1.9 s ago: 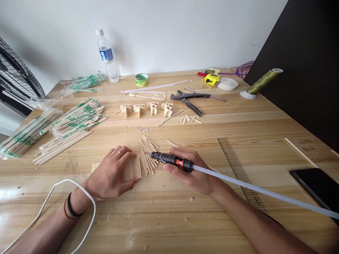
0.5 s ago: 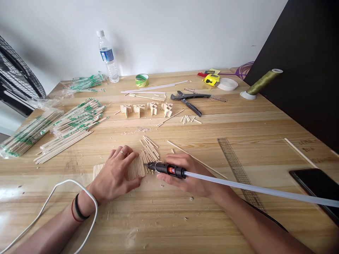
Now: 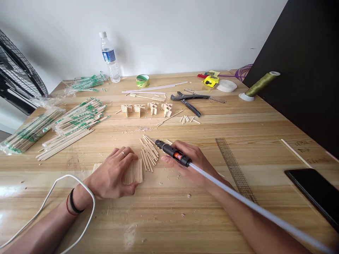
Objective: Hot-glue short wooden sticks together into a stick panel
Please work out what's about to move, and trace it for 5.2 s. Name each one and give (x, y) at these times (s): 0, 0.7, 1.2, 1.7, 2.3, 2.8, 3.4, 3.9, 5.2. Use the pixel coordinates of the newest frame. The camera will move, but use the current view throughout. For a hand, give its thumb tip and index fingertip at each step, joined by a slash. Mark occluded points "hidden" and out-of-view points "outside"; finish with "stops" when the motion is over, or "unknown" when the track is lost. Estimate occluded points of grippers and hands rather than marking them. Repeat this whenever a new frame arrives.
wooden stick panel: (121, 171) (123, 185) (124, 189) (124, 189) (123, 190) (124, 190) (123, 190) (124, 191) (119, 195)
left hand: (135, 181)/(139, 164) (140, 197)/(142, 178) (143, 201)/(143, 183) (143, 201)/(145, 180) (144, 201)/(146, 180) (144, 201)/(146, 181) (145, 201)/(147, 181) (144, 206)/(143, 181) (138, 176)/(137, 177)
right hand: (163, 156)/(175, 159) (160, 171)/(159, 163) (152, 198)/(149, 180) (151, 197)/(150, 183) (150, 197)/(150, 184) (152, 193)/(152, 184) (153, 191)/(154, 187) (150, 185)/(148, 181) (160, 167)/(157, 171)

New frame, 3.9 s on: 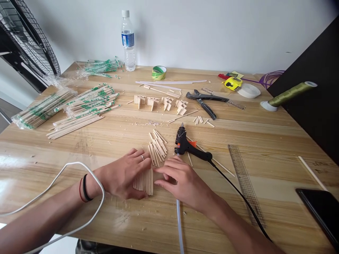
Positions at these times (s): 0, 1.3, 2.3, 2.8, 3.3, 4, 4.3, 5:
left hand: (147, 197)/(148, 174) (145, 168)/(144, 169) (145, 164)/(143, 167) (143, 163)/(141, 167) (141, 165)/(137, 168) (140, 165)/(141, 169) (145, 168)/(142, 167) (147, 164)/(142, 168)
right hand: (155, 178)/(154, 174) (169, 162)/(165, 166) stops

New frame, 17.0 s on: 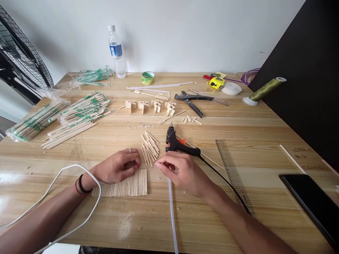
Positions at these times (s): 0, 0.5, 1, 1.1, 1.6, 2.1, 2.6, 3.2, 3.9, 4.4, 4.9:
black hot glue gun: (176, 143) (176, 143) (176, 143) (176, 143) (173, 143) (181, 138) (184, 142) (184, 142) (180, 147) (184, 149) (180, 152)
wooden stick panel: (121, 185) (121, 185) (121, 185) (121, 185) (121, 185) (121, 185) (121, 185) (122, 179) (121, 182) (121, 159) (116, 161)
left hand: (137, 166)/(137, 171) (137, 163)/(137, 168) (136, 164)/(136, 165) (136, 160)/(136, 164) (135, 155)/(133, 159) (134, 157)/(132, 161) (142, 164)/(144, 151) (143, 185)/(148, 153) (141, 191)/(147, 167) (135, 165)/(135, 146) (136, 168)/(142, 147)
right hand: (158, 163)/(158, 170) (160, 162)/(160, 169) (186, 142)/(182, 136) (188, 142)/(185, 136) (182, 151)/(175, 141) (178, 147)/(183, 147) (174, 145)/(176, 151) (172, 146)/(182, 156) (168, 149)/(178, 160) (169, 150)/(183, 161) (167, 153)/(179, 164)

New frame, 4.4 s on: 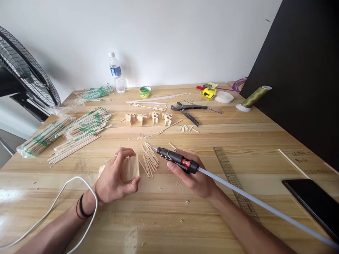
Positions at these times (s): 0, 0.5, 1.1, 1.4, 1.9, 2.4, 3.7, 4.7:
black hot glue gun: (178, 159) (176, 162) (176, 163) (182, 156) (180, 163) (179, 169) (179, 173) (180, 172)
wooden stick panel: (123, 170) (119, 172) (118, 173) (121, 169) (122, 158) (130, 166) (130, 167) (132, 170)
left hand: (137, 175)/(135, 157) (138, 179)/(143, 157) (131, 180)/(141, 159) (133, 177)/(140, 152) (130, 164)/(129, 142) (139, 174)/(139, 151) (141, 177)/(138, 151) (143, 180)/(141, 154)
right hand: (168, 160)/(181, 170) (166, 163)/(178, 173) (165, 164)/(176, 173) (169, 157)/(177, 165) (166, 164)/(175, 174) (169, 175)/(178, 184) (174, 179)/(172, 189) (173, 178)/(177, 190)

